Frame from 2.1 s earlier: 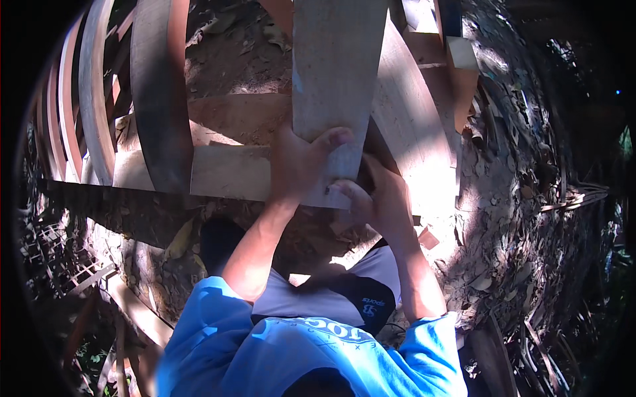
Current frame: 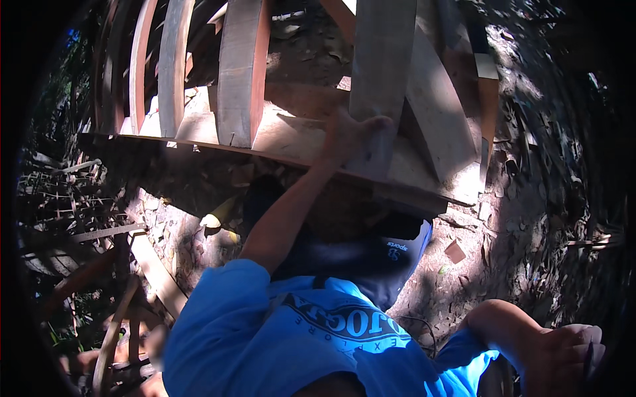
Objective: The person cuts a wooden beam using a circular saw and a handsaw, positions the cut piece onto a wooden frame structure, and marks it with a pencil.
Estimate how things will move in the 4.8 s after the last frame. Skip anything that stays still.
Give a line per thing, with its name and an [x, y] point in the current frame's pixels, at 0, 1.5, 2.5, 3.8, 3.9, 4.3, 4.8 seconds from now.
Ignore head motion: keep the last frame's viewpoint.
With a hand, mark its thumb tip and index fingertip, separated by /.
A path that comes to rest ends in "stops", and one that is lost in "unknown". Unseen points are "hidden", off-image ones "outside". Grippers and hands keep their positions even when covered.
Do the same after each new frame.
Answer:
angle-cut wooden beam: [383, 60] [407, 48] [363, 54] [363, 56] stops
black pencil: hidden [454, 153] [431, 159] [424, 127] stops
left hand: [388, 119]/[364, 110] [409, 126]/[378, 104] [373, 119]/[354, 107] [372, 117]/[363, 119] [371, 118]/[360, 119] [369, 117]/[359, 115] [376, 117]/[354, 109]

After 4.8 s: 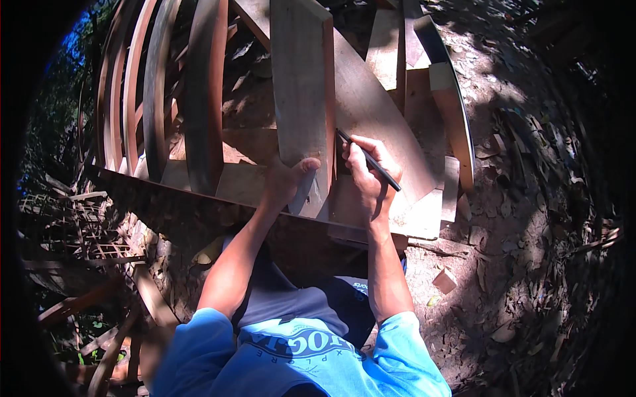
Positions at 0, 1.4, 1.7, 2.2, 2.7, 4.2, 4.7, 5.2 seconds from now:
black pencil: [369, 160] [363, 162] [363, 160] [363, 160] [363, 159] [366, 157] [367, 142] [366, 135]
left hand: [319, 157]/[303, 151] [311, 156]/[289, 146] [313, 156]/[292, 144] [313, 158]/[297, 146] [315, 158]/[301, 145] [307, 157]/[295, 148] [306, 157]/[292, 149] [303, 156]/[292, 142]
right hand: [354, 147]/[354, 137] [350, 150]/[351, 138] [351, 149]/[351, 138] [350, 146]/[350, 136] [350, 143]/[350, 134] [355, 142]/[353, 135] [357, 130]/[355, 122] [354, 123]/[353, 114]

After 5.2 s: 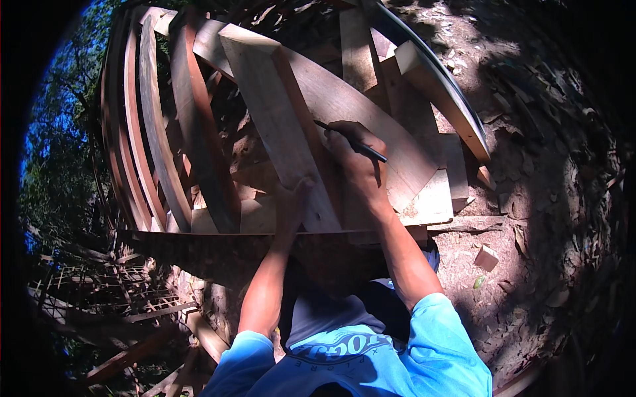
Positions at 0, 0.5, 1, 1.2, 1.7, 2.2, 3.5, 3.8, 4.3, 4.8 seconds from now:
angle-cut wooden beam: [280, 119] [279, 120] [279, 120] [280, 121] [278, 120] [281, 120] [309, 94] [310, 104] [314, 119] [292, 130]
black pencil: [351, 141] [349, 138] [352, 141] [358, 153] [352, 136] [370, 159] [116, 221] [106, 329] hidden hidden
left hand: [307, 177]/[295, 167] [310, 177]/[293, 170] [310, 175]/[292, 169] [311, 176]/[293, 169] [309, 176]/[291, 166] [310, 176]/[292, 165] [343, 174]/[323, 151] [337, 173]/[321, 159] [336, 180]/[325, 172] [307, 218]/[315, 217]
right hand: [335, 133]/[333, 125] [334, 131]/[330, 123] [338, 134]/[333, 126] [341, 145]/[336, 139] [336, 129]/[330, 123] [350, 151]/[347, 145] [134, 221]/[127, 168] [111, 366]/[91, 323] unknown

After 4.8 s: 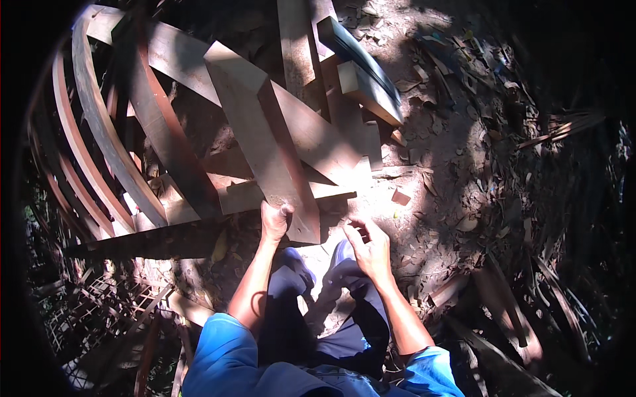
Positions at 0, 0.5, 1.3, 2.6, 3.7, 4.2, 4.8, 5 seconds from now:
angle-cut wooden beam: [263, 139] [474, 189] [496, 129] [446, 75] [447, 67] [460, 66] [503, 100] [503, 109]
handsaw with wooden handle: [439, 54] [439, 54] [439, 54] [453, 55] [479, 76] stops
left hand: [290, 202]/[288, 196] [471, 215]/[474, 233] [482, 126]/[480, 132] [428, 42]/[421, 54] [422, 47]/[419, 58] [441, 48]/[437, 54] [514, 118]/[506, 115] [493, 116]/[491, 126]
right hand: [348, 227]/[353, 216] [486, 183]/[458, 181] [506, 127]/[486, 130] [477, 69]/[476, 67] [497, 94]/[489, 94] [480, 87]/[475, 95] [512, 113]/[505, 112] [523, 126]/[508, 119]

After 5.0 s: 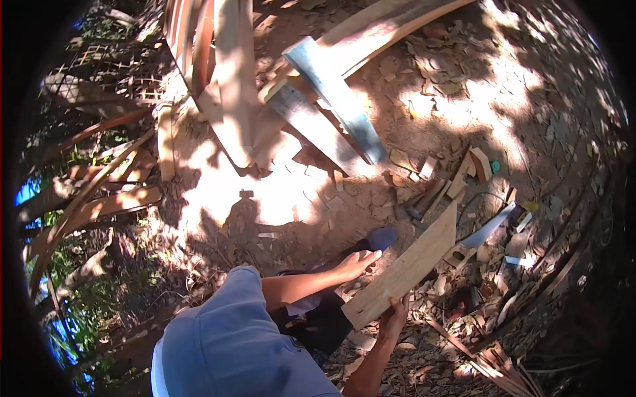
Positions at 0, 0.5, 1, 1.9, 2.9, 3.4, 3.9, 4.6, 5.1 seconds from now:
angle-cut wooden beam: [407, 266] [272, 196] [226, 106] [233, 81] [230, 85] [231, 86] [231, 85] [231, 85] [235, 81]
left hand: [379, 251]/[379, 259] [258, 205]/[280, 204] [208, 110]/[218, 119] [216, 77]/[232, 84] [214, 79]/[233, 84] [218, 76]/[236, 83] [216, 76]/[236, 82] [219, 75]/[237, 82] [224, 92]/[239, 85]
right hand: [393, 298]/[405, 279] [250, 252]/[268, 232] [199, 152]/[222, 143] [228, 117]/[239, 110] stops

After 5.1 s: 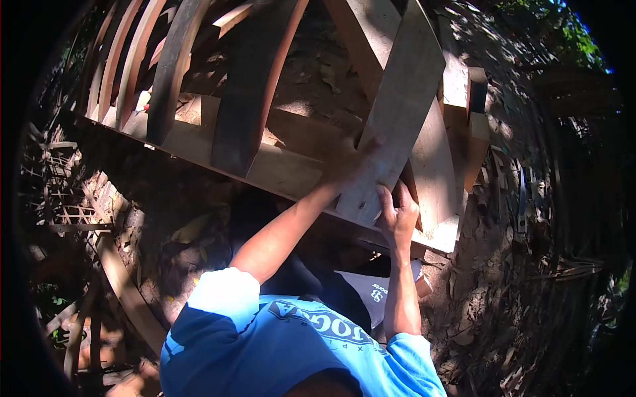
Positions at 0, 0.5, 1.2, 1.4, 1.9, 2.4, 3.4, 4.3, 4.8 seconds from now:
left hand: [381, 135]/[368, 128] [383, 149]/[374, 135] [384, 149]/[376, 131] [384, 150]/[374, 131] [386, 152]/[372, 133] [388, 155]/[373, 133] [387, 158]/[372, 139] [389, 165]/[373, 141] [382, 163]/[372, 141]
right hand: [380, 186]/[389, 174] [384, 186]/[392, 173] [381, 185]/[390, 171] [381, 186]/[390, 171] [378, 188]/[388, 172] [376, 187]/[390, 170] [375, 188]/[389, 171] [376, 188]/[388, 170] [528, 392]/[576, 317]

